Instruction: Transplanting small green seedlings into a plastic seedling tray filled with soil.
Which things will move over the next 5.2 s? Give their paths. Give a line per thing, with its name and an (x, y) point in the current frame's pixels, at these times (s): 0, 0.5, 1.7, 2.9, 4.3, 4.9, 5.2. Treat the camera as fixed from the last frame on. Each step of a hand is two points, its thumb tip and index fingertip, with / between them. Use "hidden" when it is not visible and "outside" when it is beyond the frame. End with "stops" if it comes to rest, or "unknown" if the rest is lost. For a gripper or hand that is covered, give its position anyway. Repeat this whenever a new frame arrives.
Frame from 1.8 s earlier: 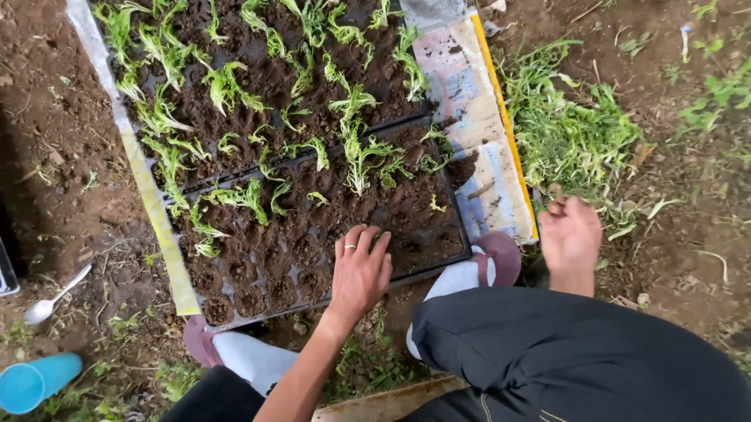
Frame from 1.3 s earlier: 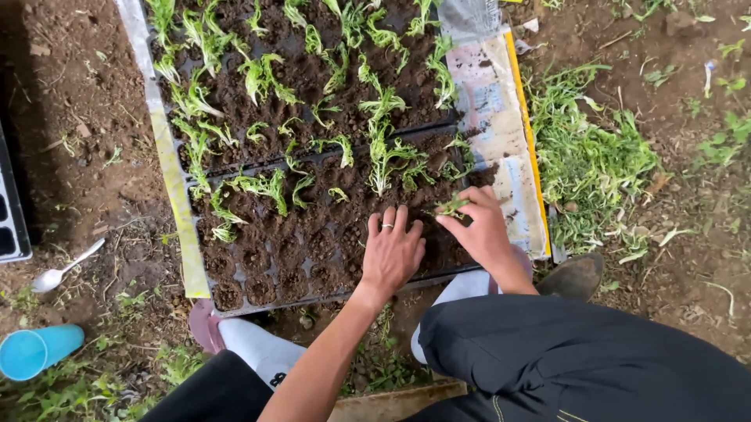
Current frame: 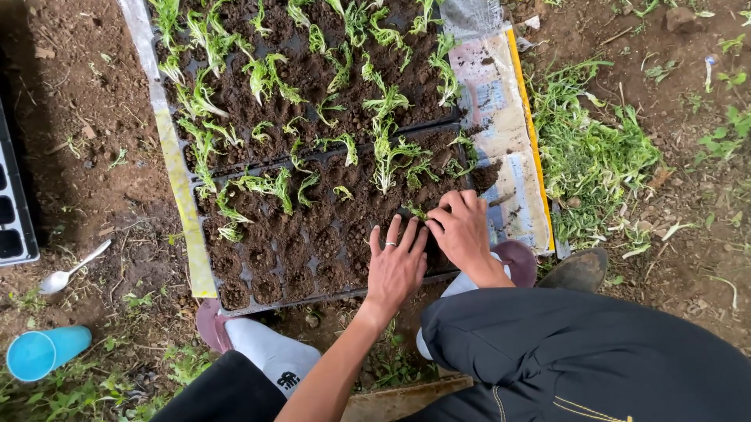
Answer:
leafy pale green seedling: hidden hidden hidden (585, 168) (407, 208) (385, 216) (385, 217)
left hand: (422, 256)/(425, 230) (425, 256)/(426, 229) (410, 266)/(412, 253) (395, 258)/(399, 249) (392, 250)/(384, 236) stops
right hand: (427, 210)/(434, 215) (447, 225)/(438, 221) (545, 140)/(546, 140) (595, 177)/(598, 172) (408, 226)/(421, 229) (394, 228)/(401, 222) (394, 231)/(398, 221)

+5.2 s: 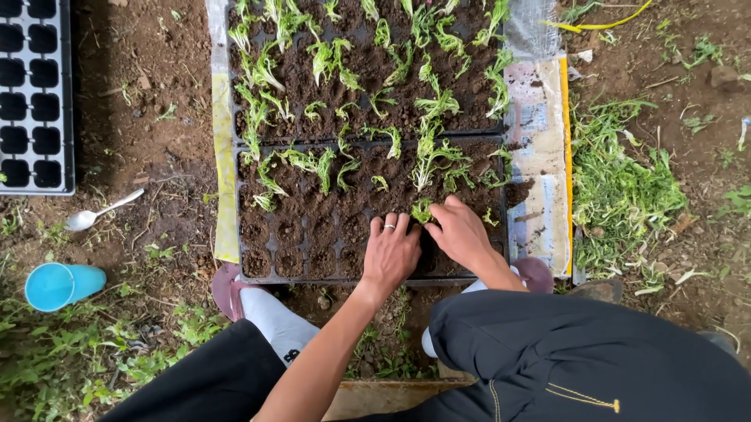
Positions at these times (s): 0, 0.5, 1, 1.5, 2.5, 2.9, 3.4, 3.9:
left hand: (417, 244)/(415, 230) (411, 253)/(414, 234) (418, 261)/(422, 235) (422, 258)/(424, 231) (431, 268)/(425, 244) (424, 262)/(420, 244) (418, 254)/(414, 240) (407, 255)/(405, 243)
right hand: (428, 226)/(433, 218) (425, 222)/(428, 213) (418, 222)/(427, 218) (429, 229)/(436, 221) (590, 147)/(583, 135) (605, 146)/(599, 147) (624, 191)/(625, 186) (600, 166)/(595, 163)

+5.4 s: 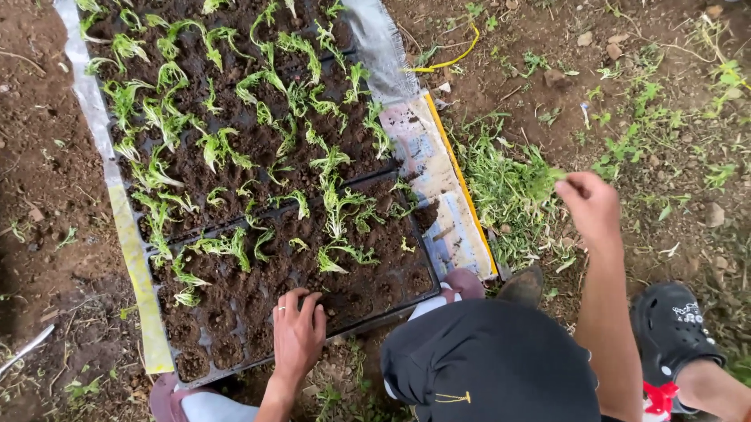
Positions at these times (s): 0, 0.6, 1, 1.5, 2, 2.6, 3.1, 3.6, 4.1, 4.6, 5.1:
thin green seedling: hidden hidden (582, 203) (369, 238) (326, 264) (322, 271) (335, 299) (317, 262) (309, 263) (304, 269) (302, 270)
frilly green seedling: hidden hidden (594, 211) (330, 229) (259, 268) (259, 271) (205, 274) (250, 284) (282, 326) stops
left hand: (318, 306)/(316, 294) (319, 308)/(317, 296) (315, 305)/(313, 296) (314, 300)/(309, 282) (308, 280)/(315, 275) (319, 280)/(321, 283) (290, 271)/(293, 275) (294, 293)/(293, 290) (316, 314)/(323, 306) stops
right hand: (556, 189)/(556, 184) (521, 208)/(528, 205) (577, 200)/(584, 214) (366, 256)/(370, 247) (333, 273)/(340, 271) (330, 288)/(335, 285) (338, 305)/(344, 304) (323, 272)/(327, 265) (313, 273)/(315, 263) (311, 276)/(313, 268) (310, 278)/(312, 271)

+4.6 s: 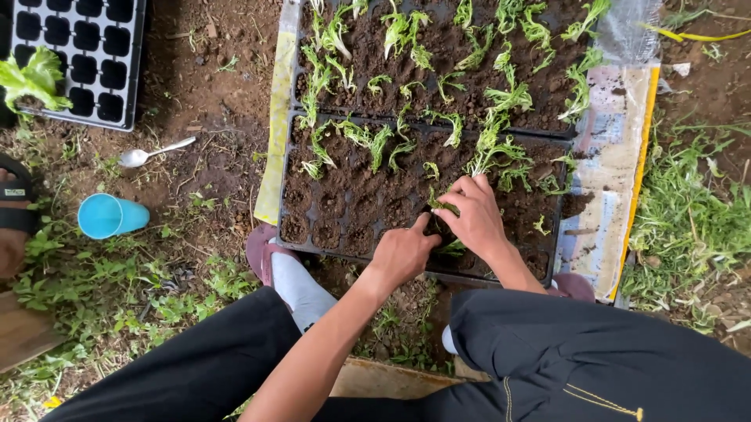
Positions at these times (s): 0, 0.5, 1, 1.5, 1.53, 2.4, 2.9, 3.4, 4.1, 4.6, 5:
frilly green seedling: (453, 247) (453, 247) (453, 247) (453, 247) (453, 247) (434, 194) (432, 201) (420, 200) (397, 204) (395, 206) (387, 196)
left hand: (427, 246)/(438, 244) (427, 248)/(437, 243) (423, 272)/(431, 265) (427, 266)/(434, 262) (427, 266)/(433, 262) (420, 222)/(418, 224) (419, 225)/(415, 221) (398, 232)/(391, 213) (395, 237)/(389, 219) (396, 247)/(396, 226) (399, 247)/(397, 219)
right hand: (437, 210)/(442, 204) (434, 212)/(439, 205) (434, 216)/(438, 211) (438, 215)/(441, 208) (439, 215)/(441, 208) (455, 234)/(452, 223) (427, 213)/(429, 208) (418, 208)/(419, 203) (403, 208)/(410, 208) (403, 210)/(410, 211) (411, 203)/(404, 208)

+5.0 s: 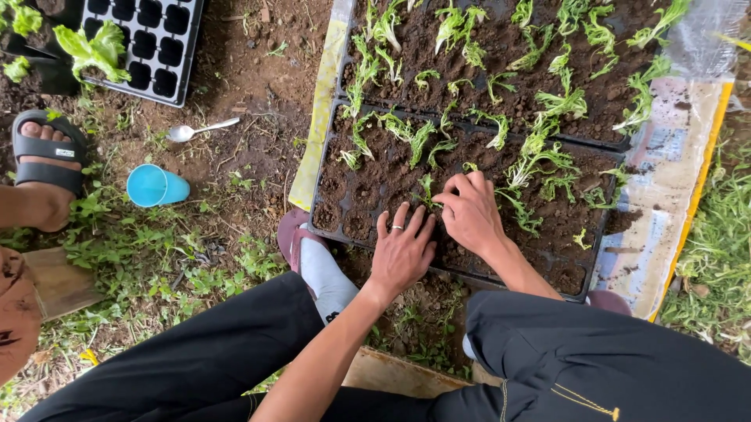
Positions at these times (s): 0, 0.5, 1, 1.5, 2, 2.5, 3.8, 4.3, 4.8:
slender pale-stemmed seedling: hidden hidden hidden hidden outside outside outside (734, 230) (657, 216)
small green sprig: hidden hidden hidden hidden hidden hidden hidden (705, 190) (658, 166)
left hand: (432, 244)/(432, 216) (435, 237)/(436, 217) (478, 253)/(471, 250) (485, 271)/(481, 267) (485, 271)/(483, 268) (484, 270)/(481, 267) (533, 268)/(532, 260) outside (690, 224)/(686, 218)
right hand: (449, 201)/(440, 205) (506, 203)/(501, 186) (722, 315)/(717, 310) (747, 288)/outside outside outside outside (726, 242)/(740, 226) (652, 227)/(643, 214)

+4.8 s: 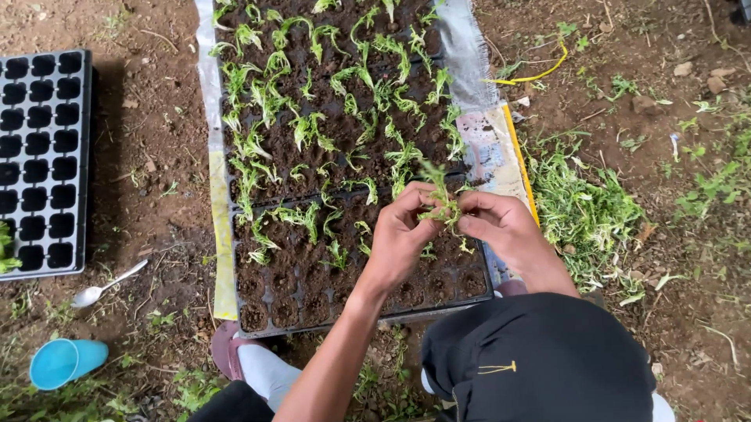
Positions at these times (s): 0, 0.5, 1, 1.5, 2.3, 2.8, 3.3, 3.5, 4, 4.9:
slender pale-stemmed seedling: (448, 212) (440, 241) (459, 221) (346, 245) (301, 265) (301, 273) (303, 277) (304, 279) (304, 278) (297, 273)
small green sprig: (435, 181) (354, 170) (267, 231) (255, 272) (316, 302) stops
left hand: (452, 211)/(451, 208) (376, 191)/(384, 192) (280, 243)/(283, 251) (276, 286)/(278, 282) (312, 312)/(324, 312) (311, 313)/(320, 313) (312, 320)/(321, 313) (312, 323)/(320, 316) (319, 321)/(324, 315) (323, 313)/(328, 308)
right hand: (459, 220)/(453, 213) (455, 232)/(447, 235) (456, 226)/(458, 220) (343, 256)/(344, 247) (308, 264)/(304, 264) (309, 268)/(310, 270) (313, 271)/(311, 271) (314, 272)/(313, 274) (314, 272)/(313, 274) (324, 255)/(306, 253)

